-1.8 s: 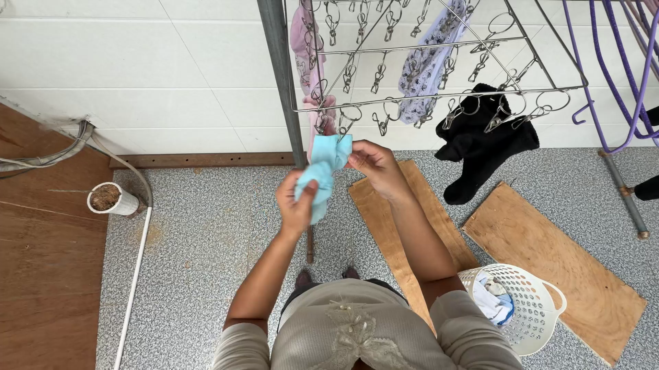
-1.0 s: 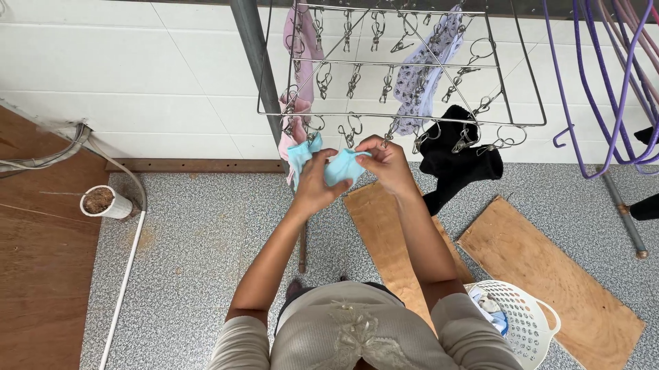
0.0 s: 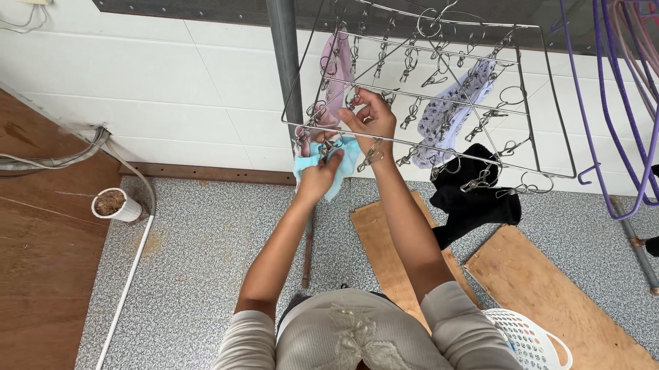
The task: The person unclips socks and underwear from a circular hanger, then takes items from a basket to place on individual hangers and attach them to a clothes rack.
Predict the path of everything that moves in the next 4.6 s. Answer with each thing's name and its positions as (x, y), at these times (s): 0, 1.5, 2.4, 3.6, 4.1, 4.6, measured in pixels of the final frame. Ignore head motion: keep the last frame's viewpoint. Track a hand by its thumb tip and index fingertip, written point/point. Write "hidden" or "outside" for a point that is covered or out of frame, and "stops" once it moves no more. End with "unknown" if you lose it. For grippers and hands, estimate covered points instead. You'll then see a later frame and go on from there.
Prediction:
light blue sock: (344, 159) (352, 144) (360, 119) hidden hidden hidden
white and blue polo shirt: (484, 335) (484, 335) (484, 335) (528, 333) (507, 329) (626, 355)
left hand: (340, 151)/(330, 133) (344, 122)/(340, 127) (389, 196)/(373, 166) (494, 318)/(507, 306) (493, 311)/(495, 313) (635, 357)/(642, 338)
right hand: (341, 112)/(356, 92) (366, 120)/(363, 117) (447, 226)/(439, 221) (530, 357)/(534, 357) (525, 349)/(526, 346) (587, 359)/(594, 354)

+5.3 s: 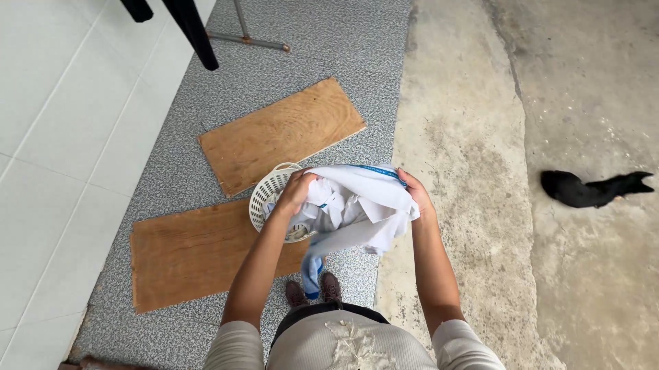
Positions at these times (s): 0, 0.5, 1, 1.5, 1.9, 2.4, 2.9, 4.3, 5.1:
white and blue polo shirt: (352, 208) (363, 203) (350, 203) (346, 206) (353, 201) (346, 193) (329, 204) (317, 288) outside
left hand: (314, 174)/(323, 174) (339, 156)/(350, 158) (340, 167)/(348, 168) (336, 172)/(347, 178) (319, 184)/(324, 174) (306, 188)/(304, 164) (267, 187)/(273, 170) (263, 312)/(243, 286) outside
right hand: (400, 171)/(386, 167) (414, 203)/(419, 193) (378, 204)/(379, 193) (394, 183)/(381, 179) (404, 174)/(398, 165) (404, 156)/(386, 160) (403, 166)/(395, 158) (261, 165)/(250, 172) (114, 129)/(97, 120)

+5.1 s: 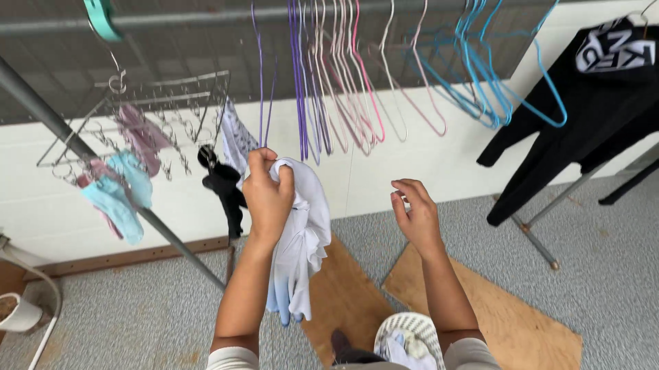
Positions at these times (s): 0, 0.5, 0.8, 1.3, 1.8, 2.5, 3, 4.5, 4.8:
white and blue polo shirt: (299, 234) (315, 155) (317, 146) (315, 217) (276, 358) outside outside outside outside
pale pink wire hanger: (422, 82) (424, 66) (421, 67) (409, 171) (331, 281) outside outside outside outside
left hand: (280, 163)/(271, 155) (300, 75)/(305, 74) (299, 84)/(303, 82) (310, 183)/(311, 183) (271, 305)/(268, 305) outside/(324, 363) outside outside/(273, 355) outside/(313, 364)
right hand: (393, 193)/(393, 182) (416, 68)/(428, 51) (423, 68)/(422, 54) (421, 173)/(419, 175) (369, 284)/(362, 288) (371, 338)/(375, 354) (428, 349)/(437, 367) (359, 339)/(363, 351) (365, 358)/(372, 365)

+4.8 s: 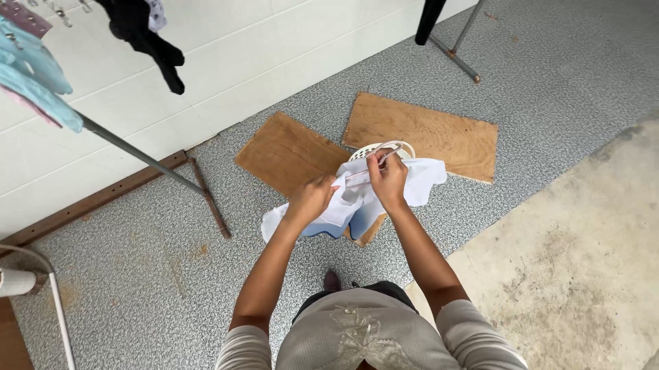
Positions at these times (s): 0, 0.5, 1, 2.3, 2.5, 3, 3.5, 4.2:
white and blue polo shirt: (350, 199) (372, 202) (384, 204) (379, 159) (366, 133) (377, 30) outside (281, 49)
pale pink wire hanger: (368, 170) (385, 171) (406, 169) (404, 107) (392, 63) outside outside hidden
left hand: (337, 188)/(332, 179) (344, 181)/(343, 172) (350, 173)/(336, 154) (322, 129)/(302, 109) (322, 94)/(294, 68) outside outside (343, 101)/(321, 76)
right hand: (371, 154)/(376, 157) (462, 177)/(460, 177) (449, 194)/(457, 197) (439, 157)/(436, 160) (416, 122)/(410, 125) outside/(401, 5) outside (436, 109)/(435, 105)

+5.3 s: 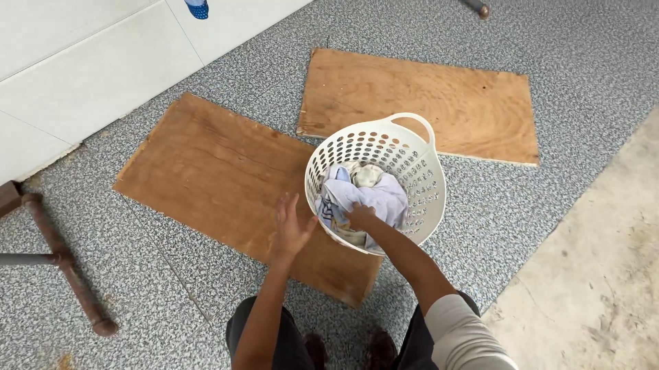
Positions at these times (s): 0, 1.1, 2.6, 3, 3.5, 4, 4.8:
blue and tan striped towel: (366, 203) outside outside outside hidden hidden hidden
left hand: (318, 217)/(294, 192) (441, 243)/(445, 223) (274, 244)/(283, 235) (112, 256)/(113, 234) outside outside unknown
right hand: (349, 224)/(343, 212) (650, 305)/outside (657, 355)/(635, 326) (651, 265)/outside (429, 263)/(412, 228) unknown

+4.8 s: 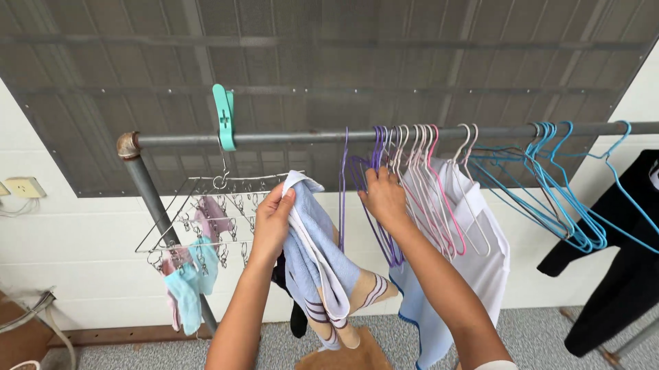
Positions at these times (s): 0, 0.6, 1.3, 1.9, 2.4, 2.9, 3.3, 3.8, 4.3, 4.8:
blue and tan striped towel: (321, 267) (305, 255) outside outside outside outside outside outside outside outside
purple wire hanger: (378, 200) (371, 189) (339, 350) outside outside outside outside outside outside outside
left hand: (291, 192)/(299, 182) (305, 190)/(309, 181) outside (284, 345)/(293, 332) outside outside outside/(278, 368) outside/(323, 364) outside outside
right hand: (367, 191)/(373, 178) (367, 173)/(372, 162) outside/(349, 360) outside outside outside outside outside outside outside

